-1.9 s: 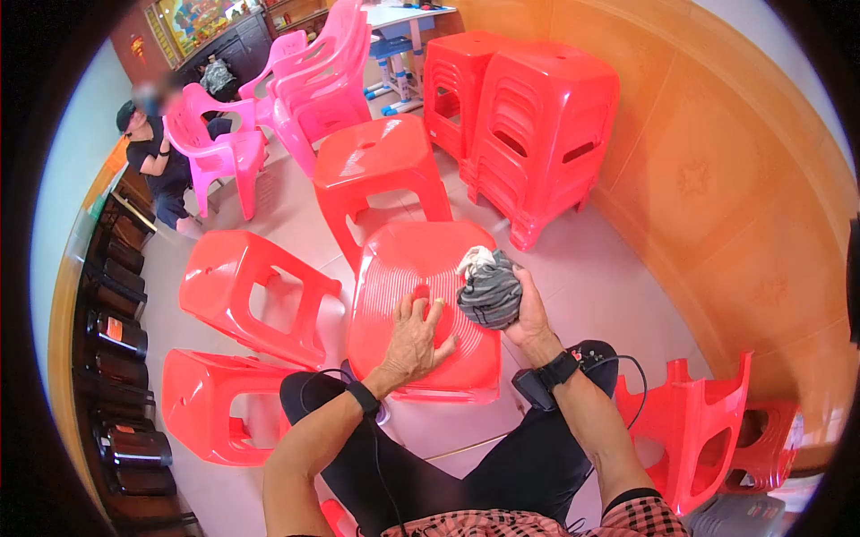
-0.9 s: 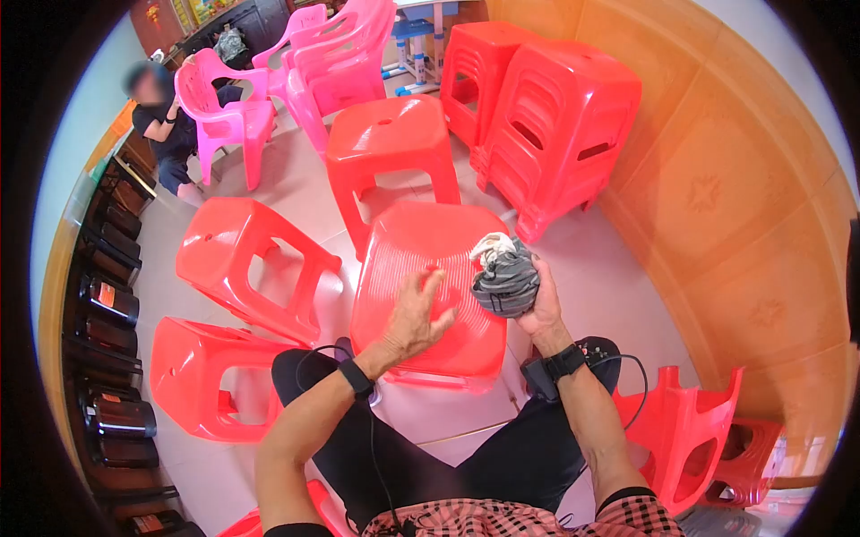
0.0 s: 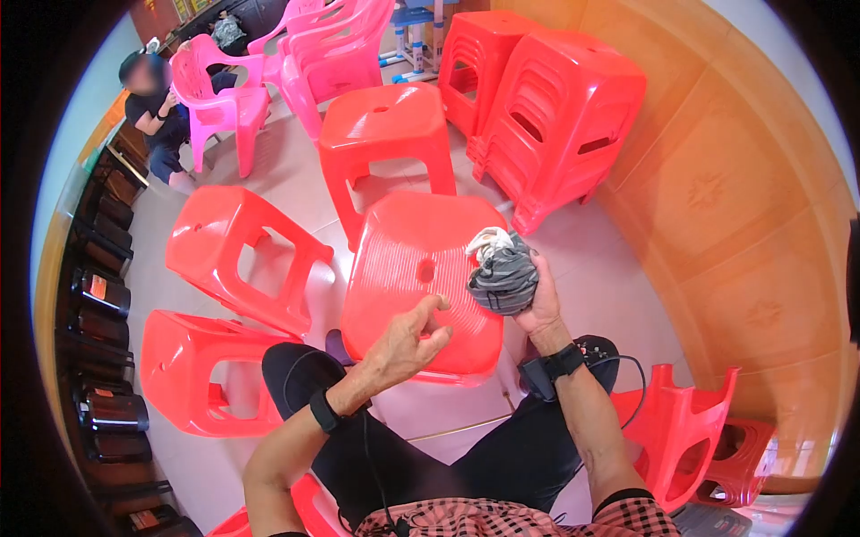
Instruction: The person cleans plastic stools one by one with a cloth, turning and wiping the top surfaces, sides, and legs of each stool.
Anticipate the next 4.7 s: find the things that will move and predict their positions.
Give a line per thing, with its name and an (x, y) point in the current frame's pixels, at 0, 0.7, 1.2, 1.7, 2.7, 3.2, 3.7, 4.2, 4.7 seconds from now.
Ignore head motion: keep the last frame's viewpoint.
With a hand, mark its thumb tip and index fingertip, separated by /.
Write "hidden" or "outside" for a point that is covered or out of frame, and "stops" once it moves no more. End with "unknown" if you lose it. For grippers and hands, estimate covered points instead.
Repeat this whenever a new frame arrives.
red plastic stool: (425, 285) (425, 285) (425, 285) (425, 285) (425, 285) (425, 285) (425, 285) (424, 286) (411, 273)
left hand: (444, 326)/(443, 311) (372, 234)/(382, 218) (458, 290)/(455, 264) (371, 234)/(410, 231) (494, 429)/(513, 399) (492, 388)/(508, 352) (435, 292)/(438, 291) (476, 390)/(484, 344) (463, 350)/(461, 307)

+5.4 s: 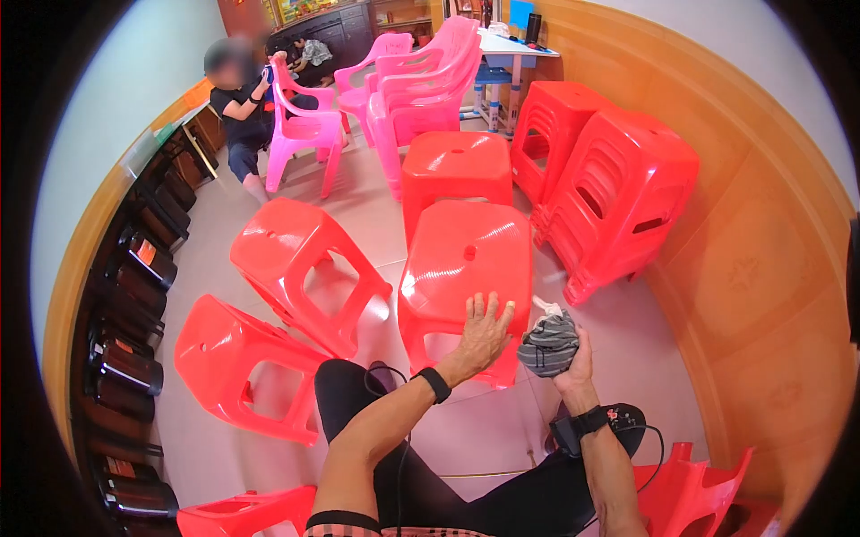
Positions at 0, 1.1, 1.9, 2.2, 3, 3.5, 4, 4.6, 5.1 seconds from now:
red plastic stool: (465, 282) (482, 242) (538, 244) stops
red plastic stool: (308, 268) (308, 268) (313, 263) (313, 259) (314, 254) (322, 258) (340, 280) (377, 302) (407, 315)
left hand: (507, 331)/(510, 300) (509, 267)/(522, 237) (341, 245)/(329, 241) (318, 255)/(323, 260) (318, 242)/(333, 252) (332, 253)/(342, 251) (345, 284)/(358, 285) (380, 320)/(393, 315) (435, 326)/(445, 320)
right hand: (578, 322)/(557, 314) (565, 322)/(541, 317) (560, 322)/(537, 317) (557, 323)/(535, 320) (558, 323)/(537, 324) (556, 328)/(536, 328) (561, 320)/(540, 318) (561, 319)/(542, 317) (565, 317)/(549, 310)

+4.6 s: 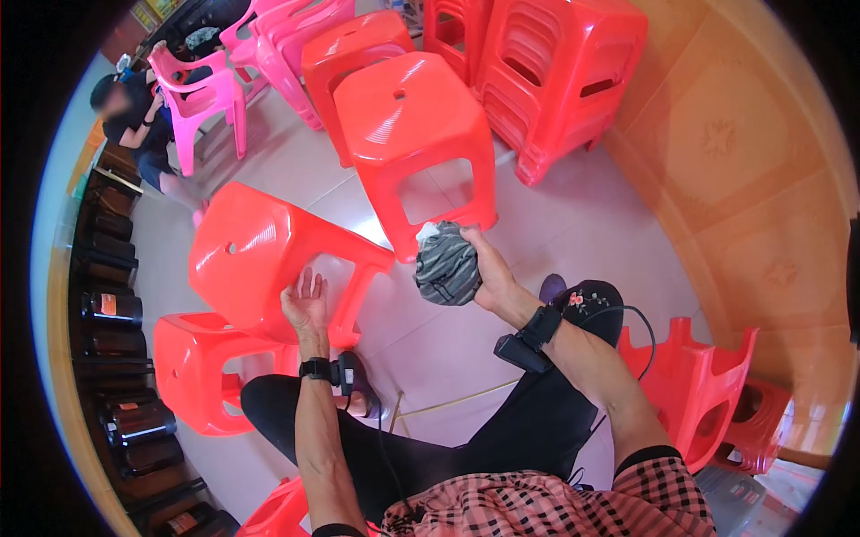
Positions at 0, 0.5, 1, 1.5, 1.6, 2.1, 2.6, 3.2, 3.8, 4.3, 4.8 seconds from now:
grey striped cloth: (446, 264) (446, 259) (448, 264) (439, 270) (435, 274) (394, 268) (352, 265) (357, 273) (309, 350) (342, 306) (321, 268)
red plastic stool: (279, 262) (299, 271) (314, 294) (314, 294) (318, 285) (322, 291) (306, 298) (321, 318) (322, 316) (315, 324) (314, 320)
left hand: (287, 279)/(302, 266) (336, 268)/(348, 257) (426, 292)/(437, 287) (226, 288)/(217, 288) (238, 288)/(239, 289) (247, 294)/(245, 297) (243, 293)/(244, 299) (255, 339)/(262, 342) (254, 340)/(261, 329) stops
right hand: (463, 226)/(441, 229) (469, 222)/(449, 217) (473, 221)/(443, 221) (462, 226)/(432, 226) (457, 230)/(429, 230) (409, 231)/(392, 227) (342, 276)/(356, 234) (352, 280)/(359, 245) (305, 373)/(309, 344) (336, 299)/(346, 265) (292, 259)/(314, 231)

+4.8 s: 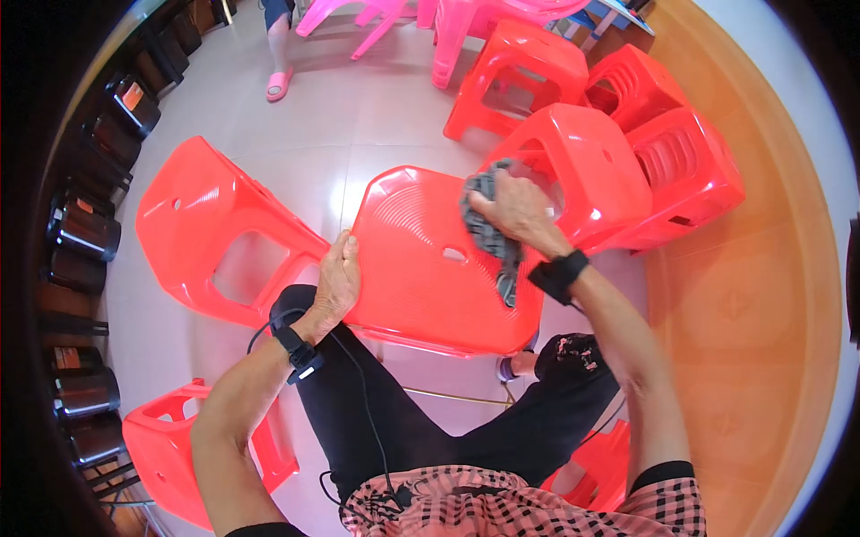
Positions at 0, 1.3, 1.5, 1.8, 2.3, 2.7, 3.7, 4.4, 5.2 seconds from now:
grey striped cloth: (490, 222) (449, 215) (382, 209) (352, 255) (479, 324) (509, 323) (526, 256) (437, 318) (515, 320)
red plastic stool: (441, 260) (438, 263) (434, 274) (444, 260) (448, 266) (450, 270) (451, 272) (459, 272) (457, 266)
left hand: (352, 234)/(359, 227) (349, 234)/(352, 226) (344, 232)/(354, 226) (318, 232)/(341, 235) (345, 226)/(354, 225) (355, 238)/(365, 239) (358, 237)/(357, 234) (358, 239)/(360, 237) (338, 220)/(337, 214)
right hand: (474, 193)/(503, 187) (430, 180)/(456, 168) (359, 186)/(386, 172) (342, 256)/(361, 231) (483, 345)/(494, 312) (503, 322)/(524, 301) (532, 234)/(556, 220) (434, 325)/(440, 287) (533, 295)/(518, 302)

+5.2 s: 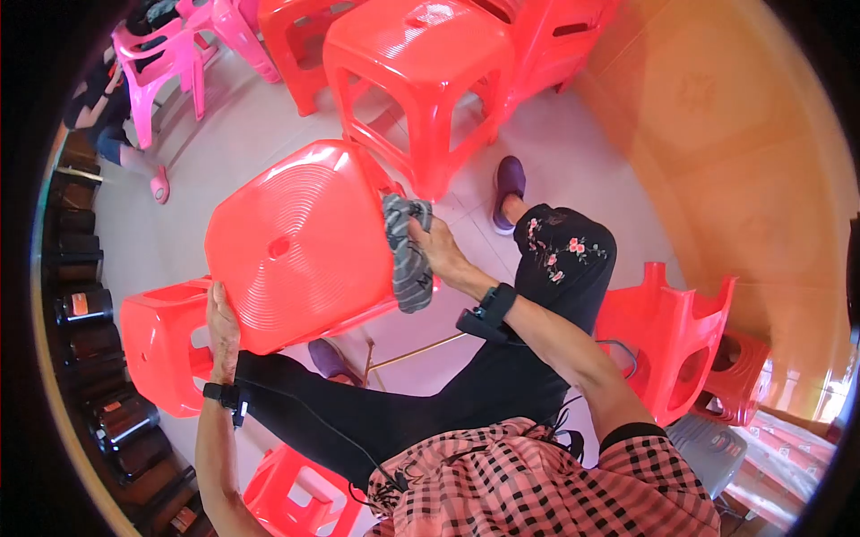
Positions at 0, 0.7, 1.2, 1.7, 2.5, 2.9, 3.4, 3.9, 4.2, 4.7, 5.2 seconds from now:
grey striped cloth: (407, 250) (387, 251) (421, 268) (434, 265) (423, 304) (412, 311) (398, 315) (405, 275) (419, 292) (417, 288) (383, 175)
red plastic stool: (309, 246) (300, 229) (316, 219) (331, 212) (321, 216) (305, 217) (290, 232) (287, 231) (294, 231) (303, 221) (314, 212)
left hand: (216, 281)/(222, 272) (298, 252)/(279, 219) (300, 253)/(279, 220) (303, 255)/(276, 222) (303, 252)/(281, 220) (300, 251)/(281, 215) (300, 247)/(279, 214) (301, 251)/(280, 216) (300, 248)/(280, 213) (297, 248)/(279, 212) (300, 255)/(281, 219)
right hand: (405, 213)/(402, 229) (381, 233)/(377, 233) (416, 254)/(424, 256) (429, 263)/(442, 254) (415, 290)/(423, 295) (399, 291)/(410, 289) (382, 290)/(382, 296) (401, 262)/(393, 262) (415, 275)/(421, 282) (406, 282)/(408, 270) (368, 162)/(379, 171)

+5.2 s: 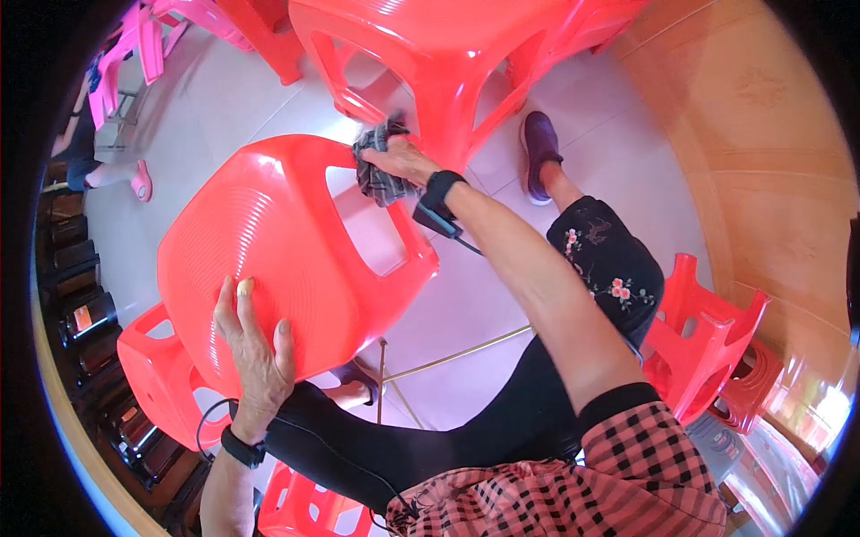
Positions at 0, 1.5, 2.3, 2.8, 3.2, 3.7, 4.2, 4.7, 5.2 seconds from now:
grey striped cloth: (382, 162) (438, 264) (319, 184) (299, 227) (411, 295) (401, 329) (392, 369) (401, 350) (387, 319)
red plastic stool: (289, 258) (286, 261) (263, 278) (256, 286) (265, 286) (278, 293) (286, 323) (290, 336) (286, 339)
left hand: (280, 319)/(247, 277) (280, 317)/(246, 276) (282, 315)/(244, 276) (283, 310)/(242, 273) (281, 311)/(243, 275) (274, 344)/(233, 308) (268, 370)/(234, 329) (251, 342)/(220, 310) (283, 342)/(245, 306)
right hand: (360, 151)/(377, 155) (428, 236)/(437, 251) (287, 132)/(315, 151) (283, 249)/(293, 172) (389, 278)/(385, 266) (373, 329)/(380, 315) (376, 379)/(385, 362) (375, 348)/(379, 331) (363, 316)/(368, 298)

